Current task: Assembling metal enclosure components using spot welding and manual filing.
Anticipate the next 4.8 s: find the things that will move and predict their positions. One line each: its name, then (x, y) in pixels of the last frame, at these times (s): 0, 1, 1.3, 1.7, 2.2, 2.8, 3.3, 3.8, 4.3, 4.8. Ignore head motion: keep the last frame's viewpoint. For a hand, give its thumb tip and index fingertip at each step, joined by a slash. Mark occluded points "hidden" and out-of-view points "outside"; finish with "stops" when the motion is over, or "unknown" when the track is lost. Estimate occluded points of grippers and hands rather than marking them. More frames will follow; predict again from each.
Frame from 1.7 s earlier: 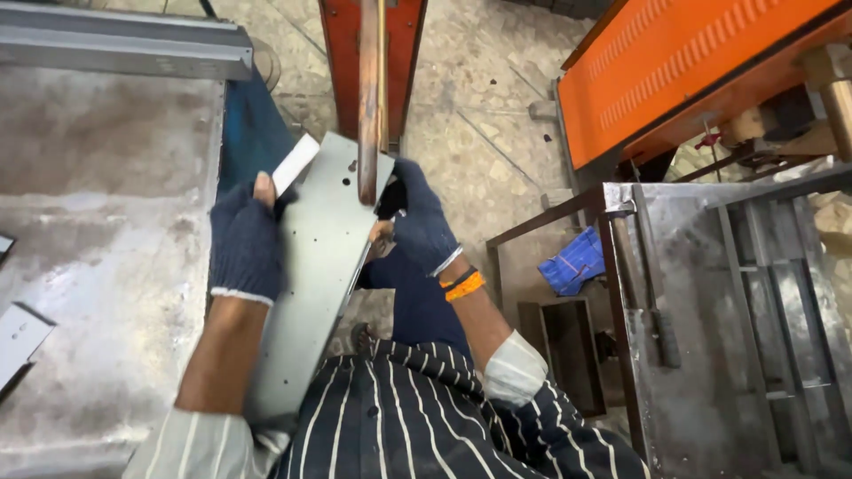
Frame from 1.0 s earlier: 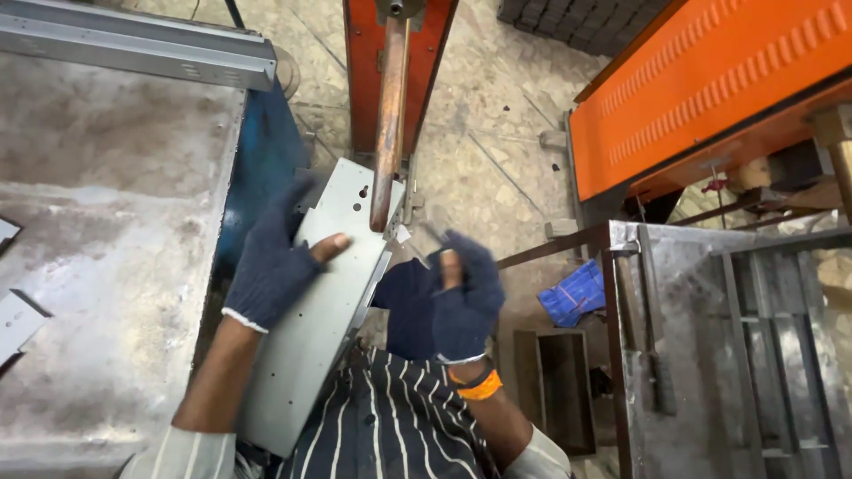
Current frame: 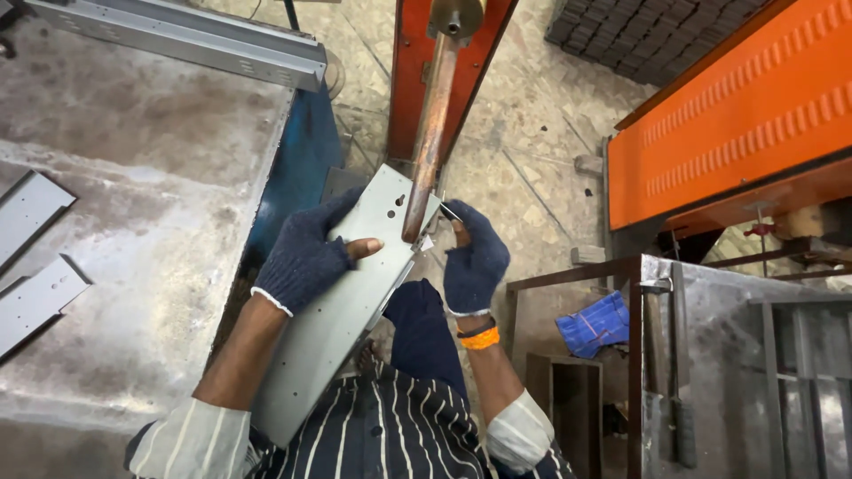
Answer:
grey sheet-metal enclosure frame: (343, 303) (340, 301) (335, 309) (333, 308) (328, 309) (327, 308) (328, 309) (333, 307) (334, 307) (345, 281)
left hand: (380, 245)/(362, 190) (374, 242)/(361, 196) (369, 247)/(354, 201) (370, 246)/(358, 197) (366, 244)/(350, 201) (363, 247)/(339, 200) (365, 249)/(344, 203) (366, 248)/(349, 204) (365, 250)/(350, 204) (379, 220)/(369, 174)
right hand: (458, 219)/(454, 205) (435, 211)/(423, 189) (428, 216)/(425, 197) (426, 211)/(422, 195) (383, 253)/(419, 195) (397, 250)/(417, 195) (388, 253)/(420, 197) (392, 261)/(419, 200) (398, 248)/(417, 204) (418, 225)/(437, 176)

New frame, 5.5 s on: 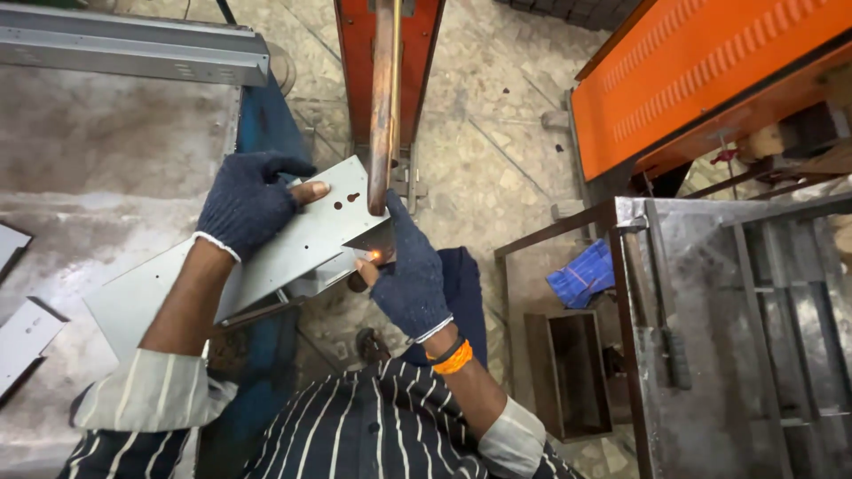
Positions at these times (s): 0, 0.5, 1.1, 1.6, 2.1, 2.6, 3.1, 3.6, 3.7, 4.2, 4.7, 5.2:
grey sheet-metal enclosure frame: (246, 273) (244, 276) (258, 292) (312, 357) (400, 381) (468, 313) (580, 404) (670, 438) (707, 449) (824, 395) (820, 399) (811, 343)
small flat metal strip: hidden (373, 246) (382, 246) (465, 244) (520, 317) (620, 272) (655, 233) (644, 212) (643, 216) (626, 277) (606, 247) (582, 267)
long flat hand file with dark handle: (664, 290) (664, 290) (664, 290) (664, 290) (664, 290) (664, 290) (664, 290) (664, 290) (664, 290) (664, 290) (664, 290) (653, 266)
left hand: (324, 192)/(307, 174) (319, 190)/(304, 190) (315, 194)/(302, 202) (359, 256)/(354, 268) (515, 335)/(489, 344) (610, 293)/(579, 311) (652, 247)/(643, 265) (647, 231)/(644, 249) (641, 236)/(637, 250) (626, 299)/(632, 293) (623, 266)/(612, 262) (591, 276)/(585, 280)
right hand: (359, 263)/(391, 199) (364, 262)/(390, 200) (400, 230)/(393, 199) (483, 253)/(483, 246) (572, 344)/(567, 336) (552, 406)/(570, 397) (637, 428)/(663, 453) (741, 408)/(780, 462) (770, 395)/(813, 448) outside outside (665, 322)/(673, 324)

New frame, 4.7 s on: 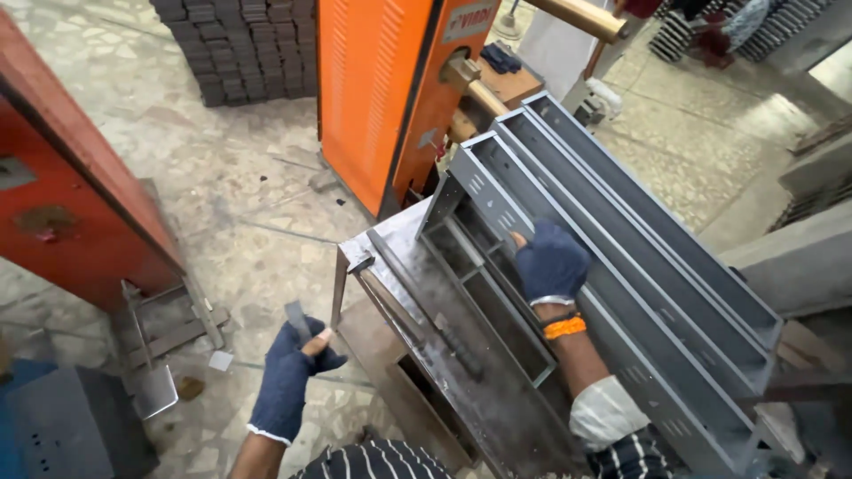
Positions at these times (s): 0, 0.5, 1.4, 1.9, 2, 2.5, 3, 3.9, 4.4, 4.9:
grey sheet-metal enclosure frame: (572, 306) (544, 268) stops
small flat metal strip: (298, 322) (276, 365) outside outside outside outside outside outside hidden hidden
long flat hand file with dark handle: (423, 303) (412, 273) outside outside outside outside outside outside outside outside
left hand: (323, 330)/(320, 328) (284, 371)/(294, 370) outside outside outside outside outside outside outside outside
right hand: (509, 232)/(536, 230) (450, 315)/(460, 309) outside outside outside outside outside outside outside outside

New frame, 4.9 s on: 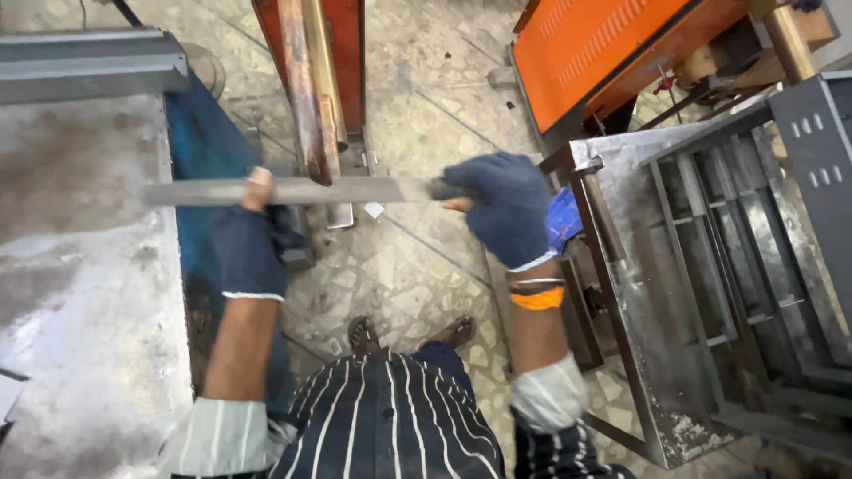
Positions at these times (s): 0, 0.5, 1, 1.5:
long flat hand file with dark handle: (306, 192) (281, 200) (339, 235) (553, 230)
left hand: (253, 175)/(258, 192) (221, 180)/(240, 202) (291, 216)/(299, 220) (503, 244)/(505, 241)
right hand: (433, 198)/(441, 179) (409, 202)/(416, 181) (438, 254)/(440, 234) (574, 284)/(587, 272)

